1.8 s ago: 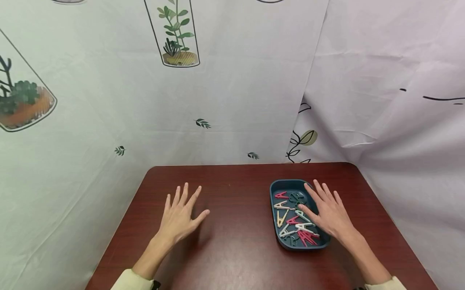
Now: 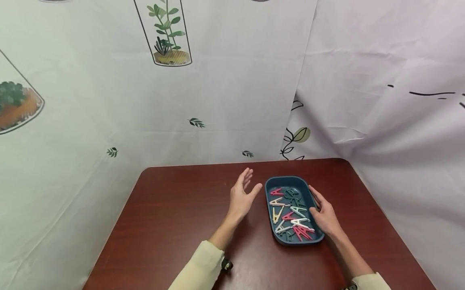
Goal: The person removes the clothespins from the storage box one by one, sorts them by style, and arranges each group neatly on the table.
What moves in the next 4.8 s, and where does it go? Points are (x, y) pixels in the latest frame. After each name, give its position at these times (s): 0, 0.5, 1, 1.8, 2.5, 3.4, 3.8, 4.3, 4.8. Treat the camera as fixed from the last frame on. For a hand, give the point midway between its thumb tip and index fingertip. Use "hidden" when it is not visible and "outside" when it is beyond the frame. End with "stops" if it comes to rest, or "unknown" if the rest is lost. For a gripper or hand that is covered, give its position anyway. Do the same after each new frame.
left hand: (253, 177) (272, 182) (289, 192) (293, 204) (295, 211) (296, 212) (297, 211) (301, 207) (302, 205)

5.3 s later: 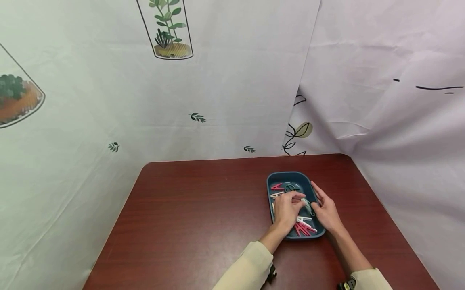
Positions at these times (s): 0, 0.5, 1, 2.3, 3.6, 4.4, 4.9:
mint green clothespin: (307, 205) (306, 206) (304, 205) (262, 186) (238, 187) stops
left hand: (305, 200) (306, 201) (303, 201) (254, 185) (229, 187) (227, 187) (224, 182)

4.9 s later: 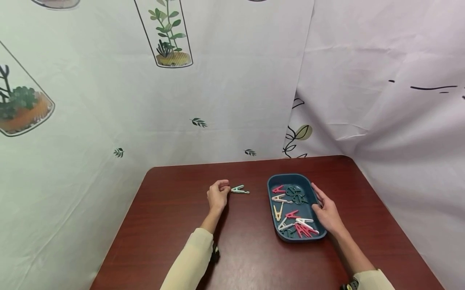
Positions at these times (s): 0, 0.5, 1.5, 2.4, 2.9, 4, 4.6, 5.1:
pale pink clothespin: (279, 198) (279, 198) (279, 198) (279, 198) (279, 198) (293, 200) (298, 201) (299, 194)
left hand: (225, 185) (230, 175) (275, 182) (281, 192) (280, 195) (286, 201) (289, 200) (293, 194)

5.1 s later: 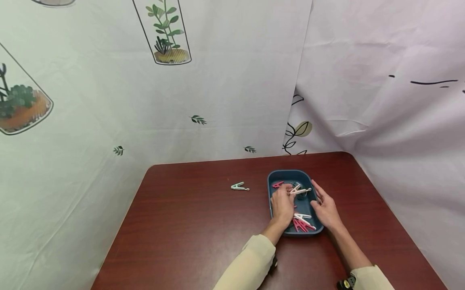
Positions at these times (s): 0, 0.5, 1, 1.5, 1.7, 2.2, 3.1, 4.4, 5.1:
pale pink clothespin: (299, 190) (300, 187) (303, 186) (299, 187) (294, 184) (269, 178) (238, 186) (239, 198) (239, 198)
left hand: (292, 191) (294, 187) (296, 186) (292, 186) (285, 183) (259, 179) (227, 187) (229, 198) (230, 198)

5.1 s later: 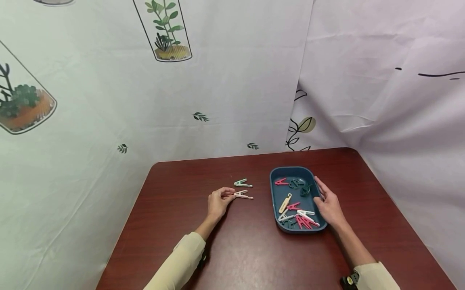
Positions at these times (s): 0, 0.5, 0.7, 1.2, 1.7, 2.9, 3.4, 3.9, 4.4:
pale yellow clothespin: (285, 204) (285, 204) (285, 204) (285, 204) (285, 204) (285, 204) (285, 204) (289, 199) (295, 198)
left hand: (232, 195) (232, 195) (232, 195) (229, 193) (222, 173) (286, 190) (286, 196) (286, 199) (292, 198)

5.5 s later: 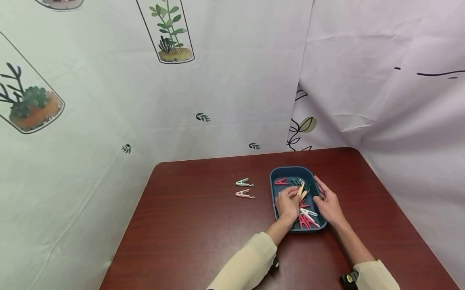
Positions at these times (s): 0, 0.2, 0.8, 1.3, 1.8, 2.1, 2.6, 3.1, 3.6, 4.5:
pale yellow clothespin: (302, 193) (302, 190) (303, 185) (299, 181) (285, 174) (273, 172) (254, 178) (242, 185) (243, 201) (243, 207)
left hand: (299, 192) (300, 189) (301, 186) (296, 183) (280, 177) (267, 176) (247, 181) (234, 189) (233, 202) (235, 209)

